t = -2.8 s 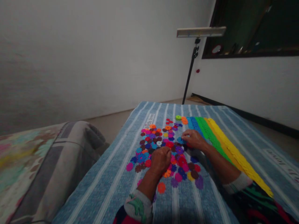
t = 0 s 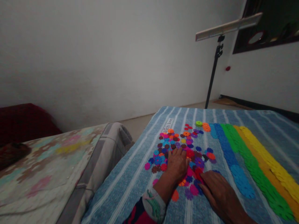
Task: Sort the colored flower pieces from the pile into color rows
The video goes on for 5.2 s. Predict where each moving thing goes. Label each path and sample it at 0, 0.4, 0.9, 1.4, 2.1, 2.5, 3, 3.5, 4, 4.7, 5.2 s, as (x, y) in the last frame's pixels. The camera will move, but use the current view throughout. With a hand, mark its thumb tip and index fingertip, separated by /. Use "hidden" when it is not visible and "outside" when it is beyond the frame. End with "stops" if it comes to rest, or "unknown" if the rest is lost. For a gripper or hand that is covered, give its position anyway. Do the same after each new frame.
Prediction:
light blue flower piece: (166, 147) (166, 147) (170, 146) (174, 145) (219, 169) (243, 179) (244, 183) hidden hidden hidden hidden
left hand: (188, 159)/(187, 155) (183, 154)/(180, 151) (167, 149)/(169, 148) (174, 146)/(176, 145) (202, 166)/(205, 170) (193, 157)/(195, 160) (163, 151)/(165, 151) (153, 161)/(154, 158) (158, 160)/(159, 157) (158, 163)/(157, 160) (158, 162)/(157, 156)
right hand: (203, 183)/(199, 180) (202, 184)/(199, 182) (203, 184)/(199, 181) (204, 180)/(201, 176) (226, 168)/(219, 166) (249, 177)/(244, 181) (250, 172)/(244, 172) unknown

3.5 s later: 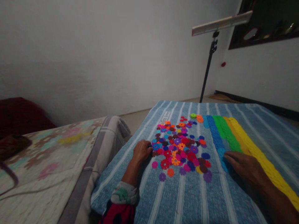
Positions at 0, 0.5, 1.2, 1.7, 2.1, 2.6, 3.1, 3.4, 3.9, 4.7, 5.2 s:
blue flower piece: (155, 147) (155, 147) (158, 145) (158, 145) (159, 144) (209, 153) (236, 145) (230, 144) (229, 144) stops
left hand: (150, 148)/(151, 146) (155, 148)/(156, 145) (155, 150)/(154, 148) (155, 149)/(154, 145) (156, 144)/(157, 145) (205, 155)/(206, 159) (223, 162)/(217, 148) (227, 164)/(217, 147) (225, 163)/(218, 148) stops

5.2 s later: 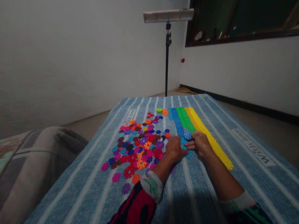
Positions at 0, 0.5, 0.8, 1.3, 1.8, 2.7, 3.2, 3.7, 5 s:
left hand: (188, 153)/(181, 142) (187, 153)/(181, 143) (188, 153)/(181, 144) (188, 153)/(182, 144) (187, 153)/(182, 144) (186, 153)/(184, 144) (184, 154)/(183, 143) (182, 152)/(183, 142) (167, 171)/(166, 169)
right hand: (191, 135)/(190, 135) (192, 134)/(190, 135) (189, 132)/(187, 134) (186, 133)/(184, 136) (186, 137)/(184, 138) (187, 147)/(185, 142) (188, 145)/(185, 138) (190, 145)/(185, 141) (170, 158)/(167, 159)

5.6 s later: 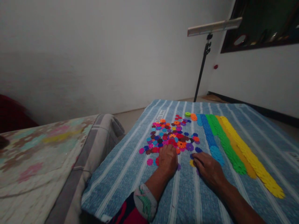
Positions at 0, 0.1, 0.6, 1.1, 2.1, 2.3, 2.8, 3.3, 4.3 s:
small light blue flower piece: hidden hidden hidden hidden (170, 135) (172, 137) (192, 124) (197, 120) (196, 119)
left hand: (174, 153)/(175, 154) (173, 153)/(174, 153) (176, 154)/(176, 153) (178, 153)/(176, 148) (170, 139)/(171, 137) (170, 139)/(171, 140) (190, 125)/(191, 125) (194, 123)/(198, 123) (193, 123)/(194, 120)

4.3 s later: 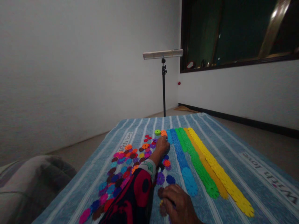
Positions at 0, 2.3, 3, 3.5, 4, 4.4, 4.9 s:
small light blue flower piece: hidden hidden hidden (99, 191) (100, 189) (145, 153) (171, 140)
left hand: (167, 144)/(168, 140) (106, 188)/(107, 189) (109, 190)/(106, 190) (107, 188)/(104, 189) (107, 183)/(105, 185) (145, 156)/(147, 155) (169, 143)/(173, 141)
right hand: (168, 200)/(161, 203) (214, 165)/(218, 172) (213, 166)/(218, 171) (214, 165)/(218, 173) (213, 165)/(216, 169) (212, 165)/(213, 165) (211, 164)/(212, 163)

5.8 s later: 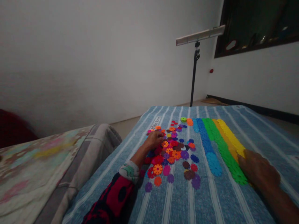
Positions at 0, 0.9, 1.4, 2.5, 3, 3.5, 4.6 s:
small blue flower piece: hidden (147, 149) (170, 133) (190, 126) (197, 132) stops
left hand: (162, 140)/(164, 140) (148, 154)/(145, 153) (171, 136)/(169, 136) (189, 129)/(191, 127) (156, 147)/(156, 148) (145, 159)/(145, 162) (150, 165)/(147, 162)
right hand: (239, 155)/(243, 162) (239, 155)/(242, 160) (237, 154)/(240, 155) (237, 154)/(240, 154) (239, 155)/(242, 159) (240, 155)/(244, 162) (240, 156)/(244, 162)

